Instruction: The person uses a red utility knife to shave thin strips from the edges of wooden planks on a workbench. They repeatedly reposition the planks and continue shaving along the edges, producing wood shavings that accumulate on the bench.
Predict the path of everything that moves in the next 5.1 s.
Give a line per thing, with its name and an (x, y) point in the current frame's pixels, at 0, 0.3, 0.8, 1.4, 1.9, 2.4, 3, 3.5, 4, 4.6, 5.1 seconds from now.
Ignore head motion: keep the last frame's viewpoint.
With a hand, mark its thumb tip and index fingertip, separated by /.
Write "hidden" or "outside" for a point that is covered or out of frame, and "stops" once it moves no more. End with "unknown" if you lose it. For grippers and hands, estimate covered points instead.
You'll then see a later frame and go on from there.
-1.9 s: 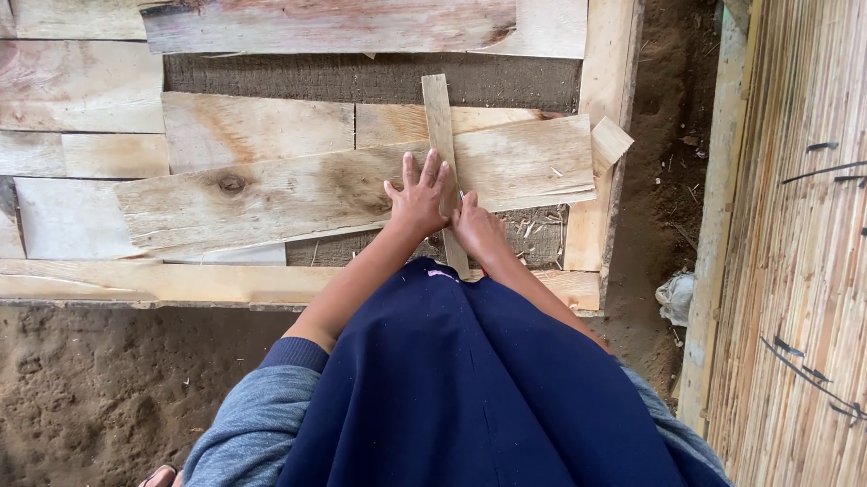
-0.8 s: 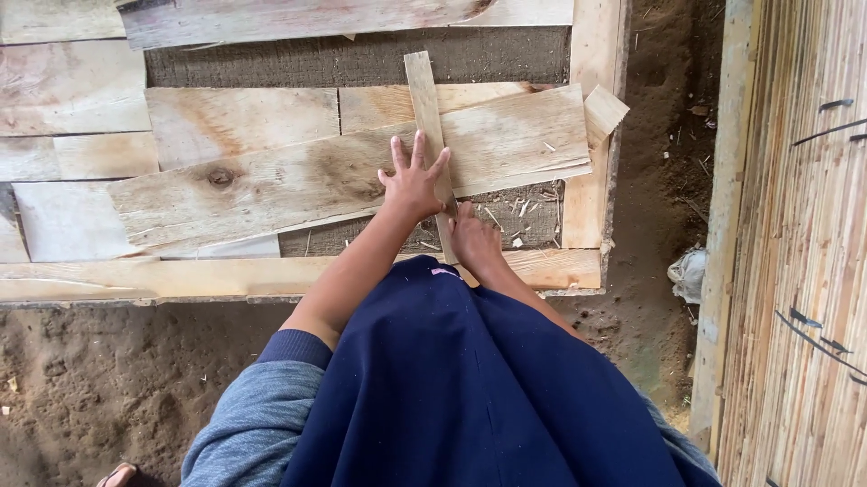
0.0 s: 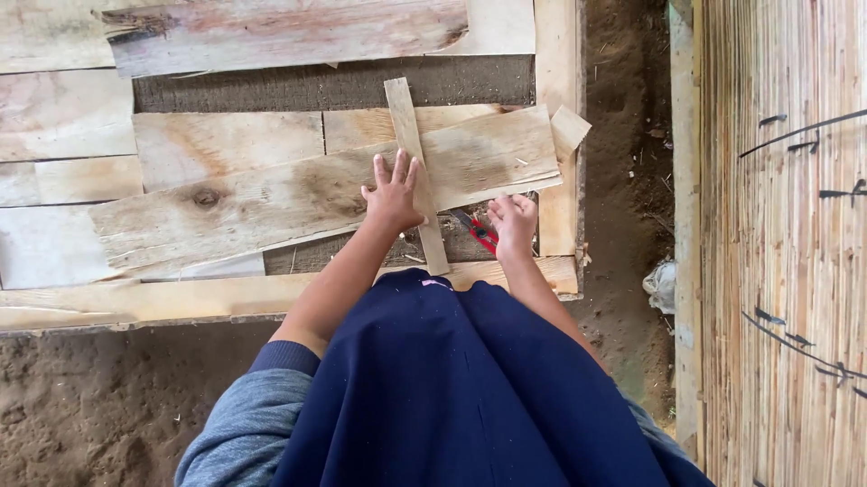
long veneer plank with a dark knot: (260, 208) (260, 208) (260, 208) (257, 213) (258, 212) (241, 224) (176, 133) (356, 117) (386, 72) (427, 83) (409, 87)
short rectangular veneer piece: (490, 157) (493, 155) (474, 147) (505, 153) stops
narrow wooden stick: (416, 176) (416, 175) (415, 173) (416, 179) (416, 179) (427, 158) (400, 144) (431, 181) stops
left hand: (426, 224)/(417, 164) (424, 225)/(413, 164) (425, 222)/(414, 162) (385, 194)/(381, 159) (371, 194)/(357, 150) (371, 162)/(370, 158) (389, 157)/(388, 146) (391, 158)/(369, 173) (427, 122)/(424, 128) (472, 109)/(465, 118) (468, 126)/(463, 123)
right hand: (499, 192)/(514, 195) (502, 177)/(508, 183) (491, 177)/(480, 199) (496, 169)/(501, 179) (456, 208)/(470, 208) (422, 216)/(436, 199) (413, 214)/(413, 197) (520, 177)/(549, 159) (575, 148)/(585, 139) (506, 190)/(499, 175) (446, 202)/(447, 195)

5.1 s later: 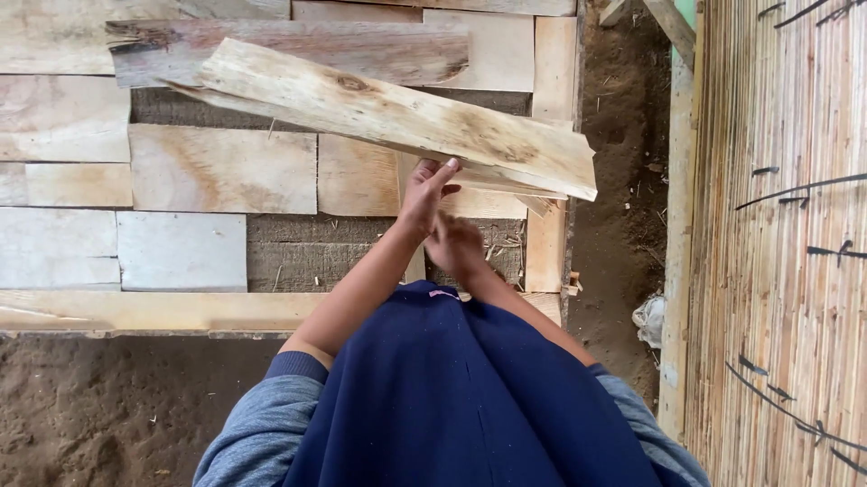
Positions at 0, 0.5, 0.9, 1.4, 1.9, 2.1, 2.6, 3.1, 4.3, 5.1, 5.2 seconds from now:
red utility knife: (476, 275) (476, 275) (476, 275) (476, 275) (476, 275) (476, 275) (476, 275) (476, 275) (415, 258) (394, 256) (394, 255)
long veneer plank with a dark knot: (400, 119) (338, 111) (318, 122) (320, 135) (332, 106) (336, 105) (359, 115) stops
short rectangular veneer piece: (515, 180) (515, 180) (515, 180) (524, 167) (504, 160) (508, 156) (480, 158) (402, 227) (331, 253) (314, 253) (314, 252)
narrow wooden stick: (410, 203) (431, 199) (442, 196) (463, 107) (482, 96) stops
left hand: (455, 162)/(451, 158) (413, 175)/(408, 161) (383, 191)/(378, 180) (374, 188)/(368, 180) (392, 144)/(386, 137) (403, 132)/(401, 129) (416, 194)/(424, 146) (373, 238)/(378, 230) (312, 297)/(307, 304) (321, 268)/(302, 241) (323, 262)/(306, 234)
right hand: (430, 233)/(432, 226) (405, 231)/(413, 206) (462, 216)/(456, 205) (496, 194)/(494, 180) (479, 186)/(473, 181) (486, 181)/(483, 176) (522, 155)/(518, 148) (429, 194)/(425, 167) (389, 241)/(402, 234) (368, 237)/(380, 234) (368, 237)/(380, 234)

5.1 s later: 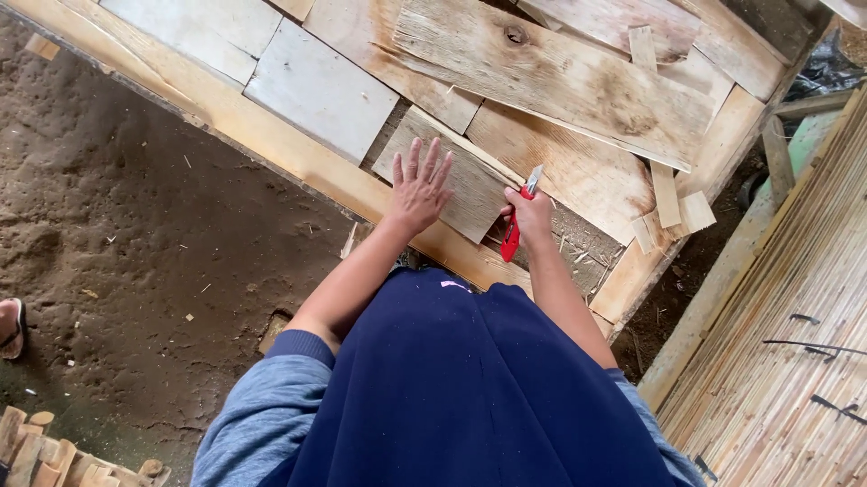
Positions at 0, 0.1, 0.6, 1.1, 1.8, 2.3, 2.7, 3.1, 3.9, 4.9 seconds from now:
red utility knife: (520, 216) (520, 216) (520, 212) (514, 198) (512, 209) (503, 208) (541, 256) (490, 233) stops
left hand: (451, 190)/(447, 156) (456, 186)/(454, 152) (460, 180)/(457, 144) (454, 174)/(452, 138) stops
right hand: (507, 187)/(516, 191) (507, 188)/(515, 191) (501, 191)/(510, 196) (493, 187)/(506, 193) (486, 214)/(505, 204) (497, 212)/(500, 210) (517, 240)/(519, 238) (467, 244)/(485, 232) (463, 236)/(481, 222) (469, 231)/(477, 219)

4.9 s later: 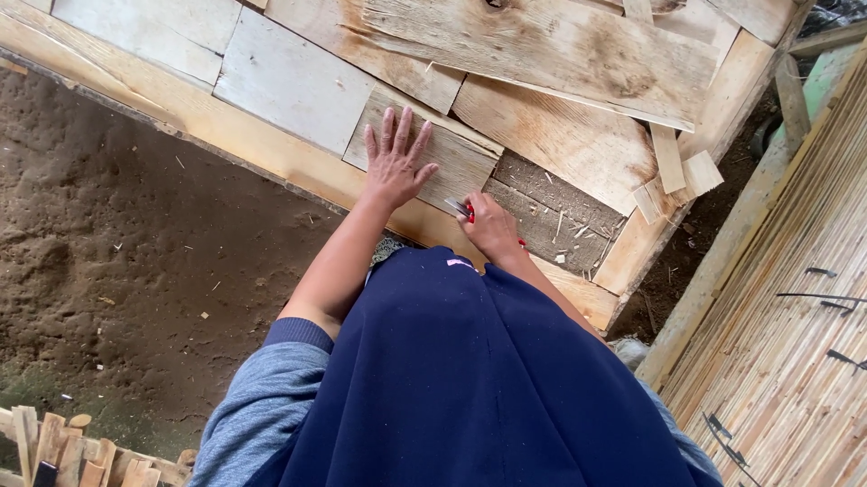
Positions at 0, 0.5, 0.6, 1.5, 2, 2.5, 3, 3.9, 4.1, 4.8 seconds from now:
red utility knife: (480, 221) (481, 215) (481, 215) (514, 153) (498, 135) (533, 158) (658, 166) (688, 155) (701, 167) (692, 160)
narrow wooden stick: (653, 87) (653, 87) (653, 87) (653, 87) (653, 87) (653, 87) (653, 87) (689, 69) (713, 72) (648, 40)
left hand: (438, 164)/(430, 124) (438, 168)/(430, 125) (438, 168)/(430, 124) (437, 172)/(426, 113) (435, 172)/(424, 105) (445, 166)/(443, 102) (579, 172)/(591, 138) (619, 145)/(636, 110) (621, 143)/(640, 108) (559, 164)/(585, 139)
right hand: (460, 219)/(467, 206) (459, 219)/(466, 203) (461, 223)/(466, 205) (497, 163)/(513, 141) (485, 151)/(492, 135) (513, 162)/(529, 161) (645, 172)/(665, 163) (678, 158)/(689, 151) (690, 162)/(696, 157) (657, 148)/(667, 138)

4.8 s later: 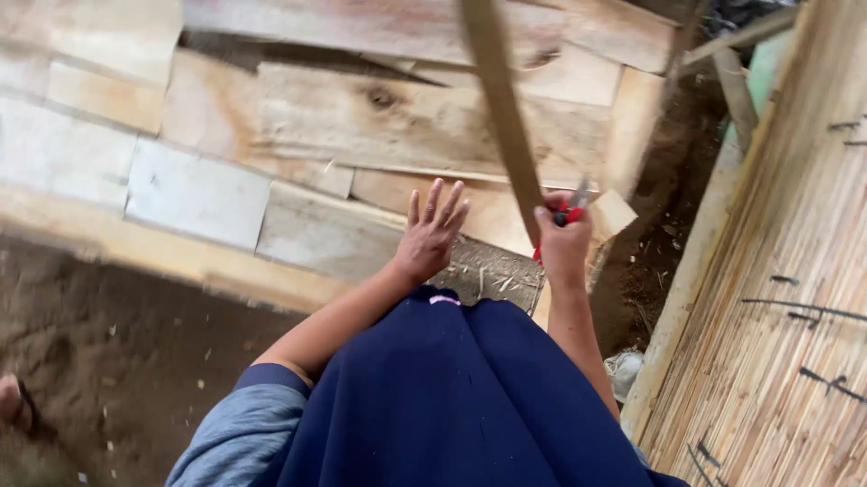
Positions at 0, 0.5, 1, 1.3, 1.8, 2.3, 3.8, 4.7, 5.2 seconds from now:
red utility knife: (565, 219) (423, 231) (380, 276) (382, 265) (416, 214) (395, 230) (384, 237) (415, 248) (420, 250)
short rectangular veneer piece: (332, 233) (332, 233) (325, 232) (322, 234) (314, 234) (310, 246) stops
narrow wooden stick: (503, 108) (362, 171) (364, 177) (364, 177) (357, 171) (323, 190) (317, 208) stops
left hand: (451, 232)/(468, 205) (312, 263)/(316, 241) (311, 263)/(306, 235) (329, 264)/(312, 233) (341, 267)/(319, 224) (339, 267)/(308, 211) (342, 266)/(297, 208) stops
right hand: (531, 210)/(538, 200) (403, 228)/(402, 216) (367, 293)/(346, 258) (366, 270)/(358, 244) (392, 215)/(401, 188) (376, 235)/(377, 206) (371, 246)/(357, 209) (401, 251)/(397, 221) (401, 258)/(401, 225)

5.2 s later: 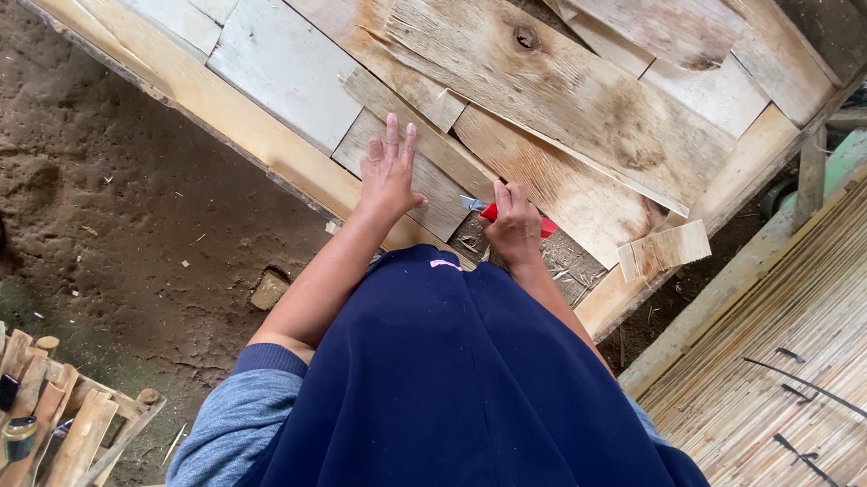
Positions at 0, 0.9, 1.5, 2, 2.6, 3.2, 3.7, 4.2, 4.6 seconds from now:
red utility knife: (504, 215) (514, 199) (555, 152) (568, 131) (587, 95) (521, 152) (546, 150) (571, 211) (572, 214)
long veneer plank with a dark knot: (558, 92) (558, 92) (558, 89) (555, 72) outside outside outside hidden hidden
right hand: (480, 217)/(496, 184) (493, 201)/(514, 180) (541, 152)/(552, 139) (564, 130)/(574, 123) (553, 93)/(593, 81) (496, 140)/(507, 139) (529, 160)/(543, 154) (556, 216)/(570, 219) (558, 221)/(570, 220)

